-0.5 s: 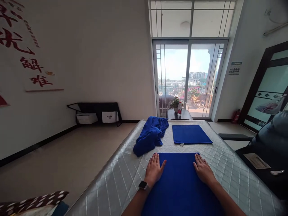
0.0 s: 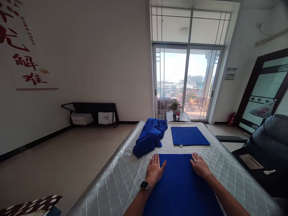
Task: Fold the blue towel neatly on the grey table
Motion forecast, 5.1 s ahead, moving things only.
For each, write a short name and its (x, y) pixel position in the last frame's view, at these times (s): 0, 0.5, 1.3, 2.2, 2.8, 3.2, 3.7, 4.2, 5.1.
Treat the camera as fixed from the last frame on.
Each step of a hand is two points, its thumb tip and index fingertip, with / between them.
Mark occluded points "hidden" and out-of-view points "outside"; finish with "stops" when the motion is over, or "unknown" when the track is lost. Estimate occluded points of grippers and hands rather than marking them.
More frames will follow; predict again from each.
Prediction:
left hand: (166, 161)/(158, 155) (166, 162)/(159, 155) (198, 161)/(195, 155) (167, 160)/(160, 154) (167, 160)/(159, 154) (166, 160)/(159, 154) (168, 160)/(161, 154) (200, 169)/(195, 161) (166, 166)/(159, 158)
right hand: (191, 162)/(192, 155) (192, 161)/(194, 154) (195, 164)/(193, 155) (193, 161)/(194, 154) (193, 162)/(193, 154) (192, 164)/(194, 157) (194, 164)/(194, 157) (195, 167)/(194, 158) (193, 165)/(194, 157)

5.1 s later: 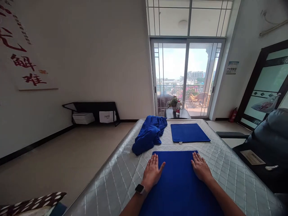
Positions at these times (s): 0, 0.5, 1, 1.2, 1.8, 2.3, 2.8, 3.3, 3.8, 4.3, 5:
left hand: (164, 163)/(157, 155) (164, 164)/(156, 156) (164, 164)/(157, 156) (164, 164)/(157, 156) (198, 174)/(193, 163) (164, 172)/(158, 162) (164, 172)/(157, 162) (164, 172)/(158, 161) (204, 186)/(200, 171) (167, 183)/(162, 169) (160, 184)/(153, 170)
right hand: (192, 162)/(193, 154) (194, 166)/(194, 158) (195, 169)/(196, 160) (195, 169)/(196, 160) (197, 171)/(195, 161) (195, 169)/(196, 160) (195, 172)/(196, 162) (199, 182)/(199, 170) (202, 184)/(199, 171) (200, 182)/(200, 170) (200, 193)/(201, 179)

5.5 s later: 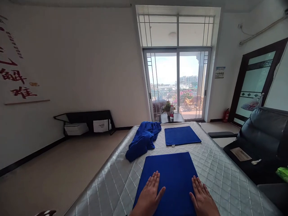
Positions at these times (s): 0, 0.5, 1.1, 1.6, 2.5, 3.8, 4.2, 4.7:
left hand: (164, 189)/(161, 174) (169, 196)/(167, 179) (153, 205)/(150, 185) (153, 205)/(150, 185) (185, 175)/(183, 164) (153, 168)/(147, 162) (154, 169)/(148, 162) (168, 166)/(164, 158)
right hand: (190, 193)/(191, 180) (189, 193)/(191, 180) (190, 195)/(191, 181) (185, 172)/(186, 163) (186, 173)/(187, 164) (182, 161)/(183, 154) stops

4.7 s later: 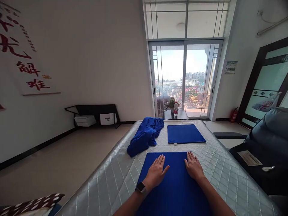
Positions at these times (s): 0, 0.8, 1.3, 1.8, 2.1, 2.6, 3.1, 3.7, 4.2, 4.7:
left hand: (169, 166)/(165, 157) (162, 159)/(158, 153) (156, 159)/(152, 153) (156, 159)/(151, 153) (156, 161)/(152, 154) (157, 158)/(150, 153) (188, 163)/(186, 155) (156, 161)/(151, 154) stops

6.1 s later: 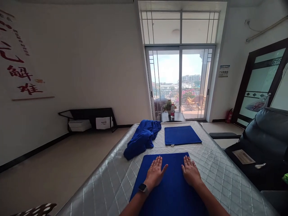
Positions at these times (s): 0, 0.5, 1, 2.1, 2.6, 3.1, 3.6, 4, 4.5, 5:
left hand: (167, 166)/(162, 158) (157, 167)/(151, 159) (156, 166)/(150, 159) (183, 173)/(180, 163) (160, 173)/(157, 163) (153, 174)/(147, 165) (151, 175)/(146, 165) (163, 181)/(158, 168) (182, 184)/(179, 170) (150, 193)/(147, 177)
right hand: (183, 166)/(184, 158) (182, 166)/(184, 158) (181, 168)/(184, 159) (185, 174)/(186, 164) (184, 172)/(186, 163) (183, 173)/(185, 164) (183, 182)/(187, 171) (185, 183)/(187, 171) stops

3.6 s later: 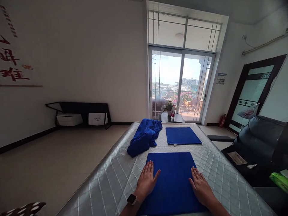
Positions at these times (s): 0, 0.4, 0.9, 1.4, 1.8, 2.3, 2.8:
left hand: (160, 172)/(153, 163) (172, 177)/(165, 165) (189, 180)/(185, 168) (160, 188)/(155, 173) (161, 188)/(154, 174) (180, 195)/(175, 178) (176, 194)/(173, 177)
right hand: (190, 178)/(191, 169) (191, 179)/(192, 169) (192, 180)/(192, 170) (192, 180)/(192, 170) (192, 184)/(192, 174) (193, 187)/(194, 176) (194, 187)/(193, 175)

